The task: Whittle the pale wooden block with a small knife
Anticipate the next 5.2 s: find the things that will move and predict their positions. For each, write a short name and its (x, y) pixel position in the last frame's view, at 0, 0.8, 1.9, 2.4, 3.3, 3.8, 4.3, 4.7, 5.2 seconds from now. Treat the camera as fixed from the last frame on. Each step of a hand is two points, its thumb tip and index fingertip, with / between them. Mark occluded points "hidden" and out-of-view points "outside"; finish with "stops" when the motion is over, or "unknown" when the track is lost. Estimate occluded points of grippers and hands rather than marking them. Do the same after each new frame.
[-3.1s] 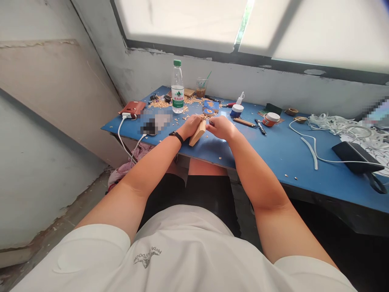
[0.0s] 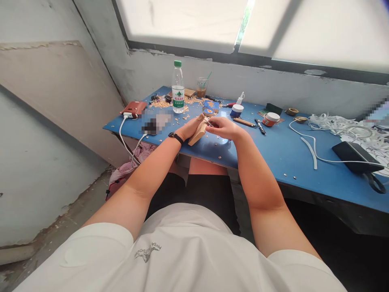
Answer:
small carving knife: (209, 122) (212, 124) (213, 124) (214, 126) stops
left hand: (212, 108)/(205, 125) (210, 109)/(205, 127) (207, 119)/(208, 126) (208, 122)/(204, 129) (210, 123)/(205, 130) (209, 123)/(204, 130) (209, 124)/(204, 130) (209, 120)/(203, 130) (209, 123)/(206, 129)
right hand: (198, 129)/(210, 130) (205, 130)/(218, 133) (205, 138)/(214, 130) (208, 135)/(217, 133) (208, 134)/(218, 134) (207, 138)/(219, 136) (207, 134)/(218, 135) (205, 136)/(220, 133) (205, 136)/(216, 134)

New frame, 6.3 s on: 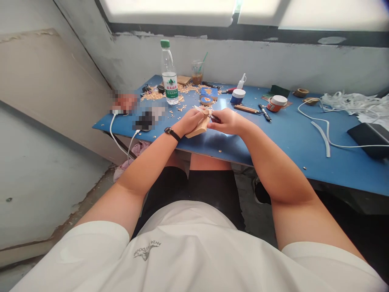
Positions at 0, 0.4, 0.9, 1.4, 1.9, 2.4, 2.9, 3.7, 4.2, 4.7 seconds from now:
left hand: (207, 112)/(202, 120) (207, 112)/(204, 120) (207, 113)/(202, 121) (206, 107)/(202, 119) (209, 113)/(204, 120) (208, 111)/(204, 122) (209, 111)/(205, 122) (211, 107)/(203, 121) (214, 108)/(207, 125) (211, 111)/(207, 123)

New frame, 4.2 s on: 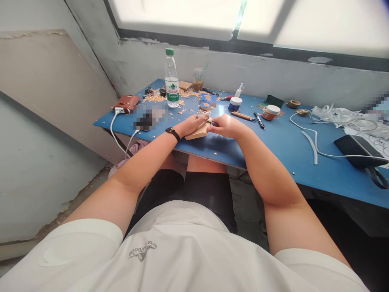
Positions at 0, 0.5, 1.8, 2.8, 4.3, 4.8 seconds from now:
left hand: (212, 113)/(205, 129) (209, 115)/(204, 127) (208, 110)/(204, 124) (213, 115)/(204, 126) (210, 120)/(202, 120) (210, 114)/(203, 124)

